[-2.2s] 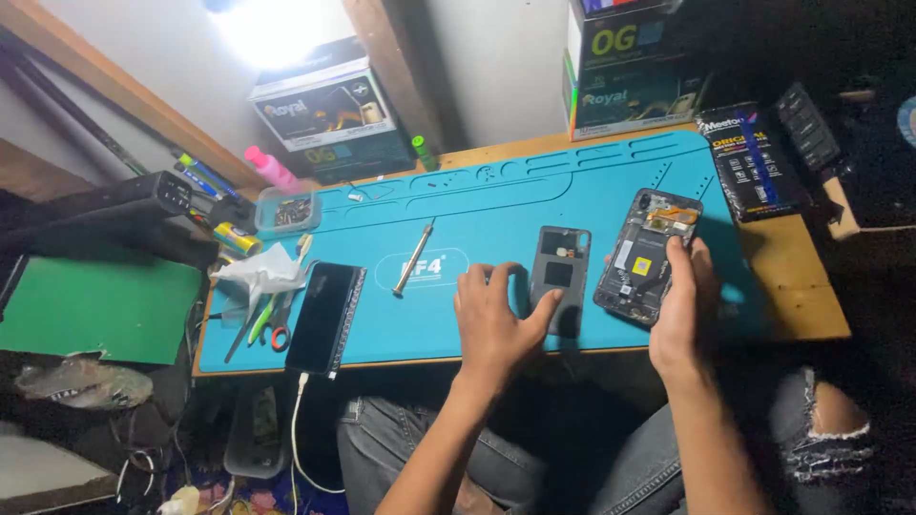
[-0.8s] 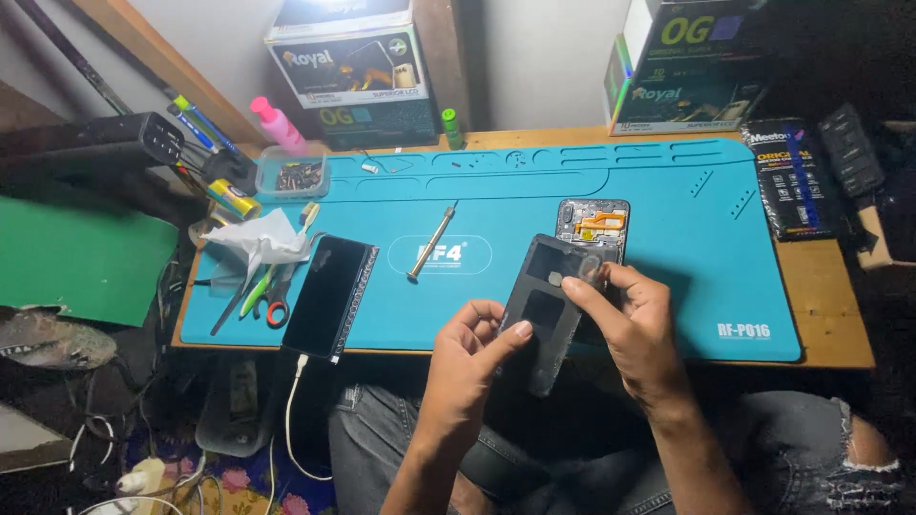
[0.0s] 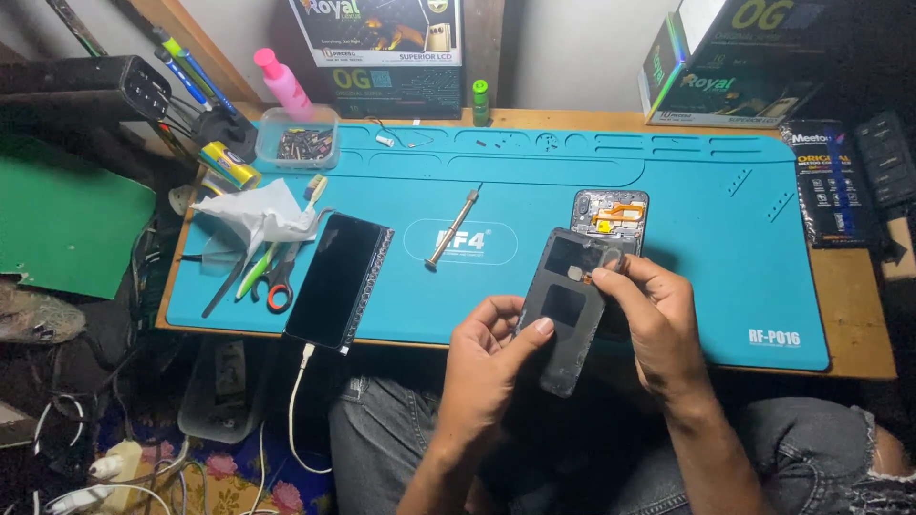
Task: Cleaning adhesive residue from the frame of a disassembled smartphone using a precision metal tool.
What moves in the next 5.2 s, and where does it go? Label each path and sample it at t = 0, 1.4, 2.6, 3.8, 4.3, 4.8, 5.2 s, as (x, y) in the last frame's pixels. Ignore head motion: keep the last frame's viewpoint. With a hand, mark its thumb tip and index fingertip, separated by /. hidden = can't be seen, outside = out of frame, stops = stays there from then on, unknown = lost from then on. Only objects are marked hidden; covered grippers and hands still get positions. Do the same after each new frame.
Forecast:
opened smartphone with exposed battery: (604, 255) (666, 278) (660, 263) (647, 279) stops
dark phone back cover: (567, 310) (557, 270) stops
metal precision screwdriver: (454, 227) (454, 227) hidden (593, 274) (596, 275) (610, 273) (611, 270)
left hand: (548, 323)/(533, 308) (531, 280)/(535, 265) (551, 450)/(558, 485) (602, 275)/(603, 262) (598, 280)/(605, 266) (608, 295)/(613, 253) (601, 285)/(595, 276)
right hand: (599, 269)/(595, 287) (697, 261)/(685, 236) (714, 258)/(650, 231) (705, 260)/(633, 250) (708, 260)/(634, 254) (699, 276)/(634, 277) (704, 267)/(634, 268)

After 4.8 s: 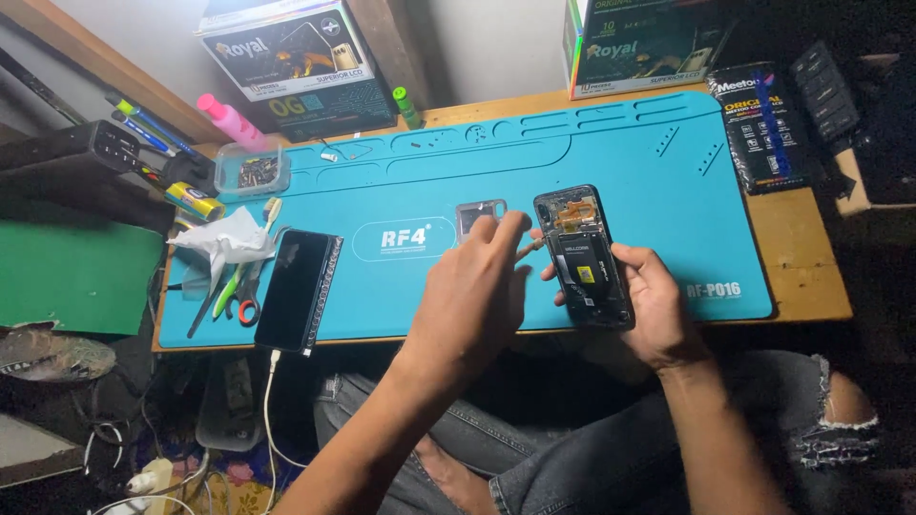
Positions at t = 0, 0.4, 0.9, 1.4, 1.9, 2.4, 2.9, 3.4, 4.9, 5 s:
opened smartphone with exposed battery: (584, 257) (583, 256) (583, 257) (584, 254) (595, 249) (590, 246) (589, 254) (591, 251) (589, 276) (589, 275)
metal precision screwdriver: (522, 253) (527, 250) (524, 251) (526, 250) (478, 244) (463, 267) (517, 256) (526, 241) (515, 235) (509, 228)
left hand: (526, 274)/(522, 234) (520, 266)/(514, 258) (522, 268)/(515, 249) (519, 260)/(516, 253) (476, 270)/(482, 230) (474, 263)/(468, 264) (520, 259)/(532, 247) (522, 245)/(538, 229) (550, 247)/(547, 242) (547, 245)/(547, 242)
right hand: (620, 244)/(563, 255) (618, 235)/(558, 246) (621, 240)/(561, 250) (620, 234)/(559, 243) (630, 227)/(566, 226) (630, 225)/(563, 224) (627, 226)/(560, 236) (626, 233)/(565, 237) (611, 240)/(563, 255) (610, 238)/(563, 252)

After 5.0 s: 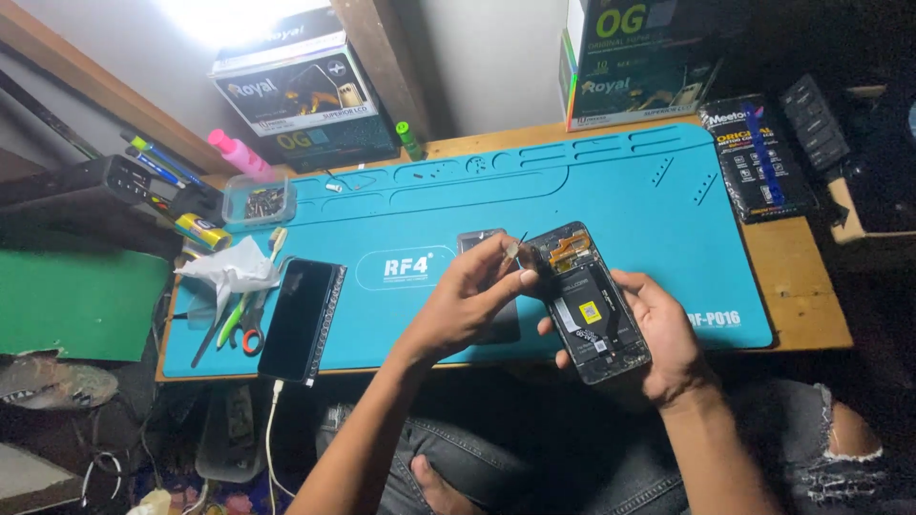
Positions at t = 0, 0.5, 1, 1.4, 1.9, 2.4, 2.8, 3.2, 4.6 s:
opened smartphone with exposed battery: (588, 302) (584, 296) (579, 298) (578, 294) (577, 291) (589, 286) stops
metal precision screwdriver: (508, 257) (479, 263) (496, 269) (502, 268) (482, 269) (452, 273) (454, 271) (451, 269) (548, 276)
small narrow metal bracket: hidden hidden hidden hidden (512, 252) (489, 284) (490, 283) (490, 283) hidden
left hand: (546, 275)/(545, 271) (520, 271)/(515, 258) (537, 277)/(530, 278) (535, 277)/(532, 281) (509, 263)/(510, 275) (476, 285)/(474, 276) (473, 287)/(475, 278) (464, 278)/(469, 269) (542, 290)/(559, 276)
right hand: (608, 264)/(562, 279) (610, 258)/(553, 274) (614, 273)/(569, 281) (608, 268)/(566, 276) (606, 263)/(553, 272) (621, 256)/(562, 259) (622, 254)/(563, 255) (623, 254)/(562, 257) (614, 268)/(567, 275)

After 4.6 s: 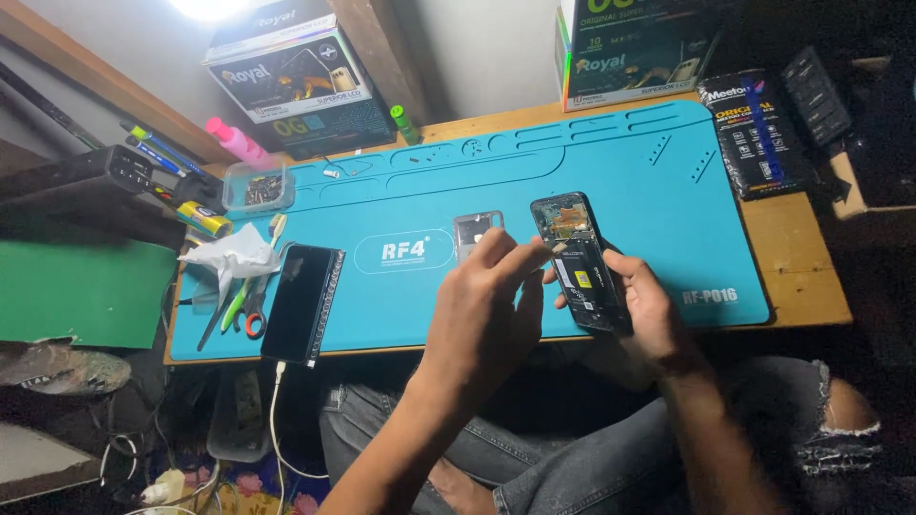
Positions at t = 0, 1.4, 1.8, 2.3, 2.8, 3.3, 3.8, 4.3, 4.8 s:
opened smartphone with exposed battery: (581, 263) (563, 252) (555, 257) (556, 255) (557, 260) (557, 259) (564, 245) (577, 233) (570, 243)
metal precision screwdriver: (538, 257) (515, 253) (517, 249) (513, 251) (518, 253) (502, 266) (484, 267) (465, 287) (529, 244)
left hand: (532, 272)/(549, 256) (525, 267)/(517, 240) (511, 260)/(508, 268) (511, 263)/(509, 260) (513, 268)/(508, 263) (516, 263)/(506, 263) (492, 281)/(496, 243) (478, 287)/(471, 286) (525, 256)/(533, 245)
right hand: (606, 250)/(561, 257) (586, 240)/(541, 241) (574, 242)/(527, 243) (574, 240)/(530, 243) (579, 248)/(535, 241) (574, 243)/(532, 243) (587, 220)/(536, 232) (605, 205)/(547, 213) (598, 217)/(548, 225)

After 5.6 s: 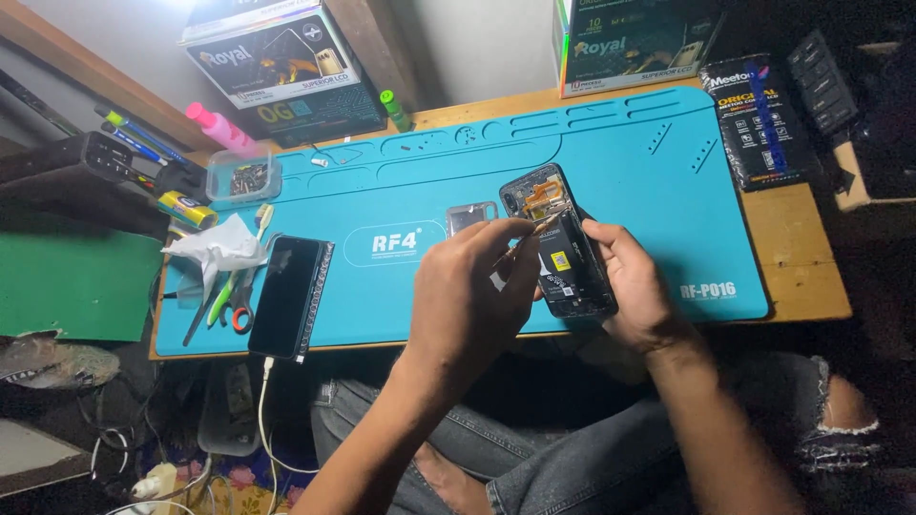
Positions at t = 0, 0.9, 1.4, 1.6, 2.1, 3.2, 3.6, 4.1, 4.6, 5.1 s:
metal precision screwdriver: (528, 236) (527, 250) (521, 247) (522, 244) (523, 252) (468, 256) (489, 257) (519, 259) (525, 252) (515, 249)
left hand: (528, 243)/(535, 227) (527, 256)/(530, 242) (531, 248)/(528, 251) (527, 256)/(527, 249) (525, 250)/(524, 253) (474, 272)/(467, 222) (473, 271)/(466, 274) (548, 231)/(544, 216) (554, 219)/(553, 213) (543, 220)/(542, 216)
right hand: (584, 220)/(549, 231) (579, 229)/(545, 205) (574, 232)/(535, 213) (573, 233)/(537, 212) (573, 234)/(537, 213) (592, 210)/(538, 206) (592, 204)/(534, 209) (603, 219)/(564, 224) (593, 218)/(556, 227) (579, 221)/(540, 232)

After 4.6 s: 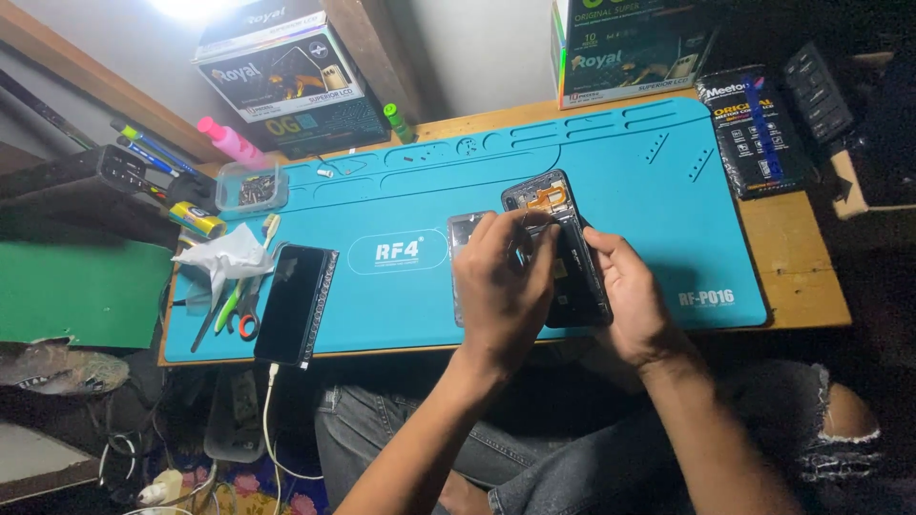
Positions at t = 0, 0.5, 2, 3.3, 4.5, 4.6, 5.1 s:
opened smartphone with exposed battery: (558, 249) (550, 252) (572, 238) (562, 247) (571, 230) (573, 230) (585, 222)
metal precision screwdriver: (521, 257) (511, 255) hidden (469, 246) (419, 238) stops
left hand: (549, 225)/(548, 219) (539, 227)/(538, 223) (462, 257)/(454, 247) (516, 235)/(509, 217) (412, 243)/(419, 225) stops
right hand: (588, 224)/(553, 233) (575, 227)/(537, 238) (599, 211)/(548, 209) (585, 215)/(536, 223) (577, 222)/(561, 195) (590, 217)/(563, 190) (620, 214)/(571, 182)

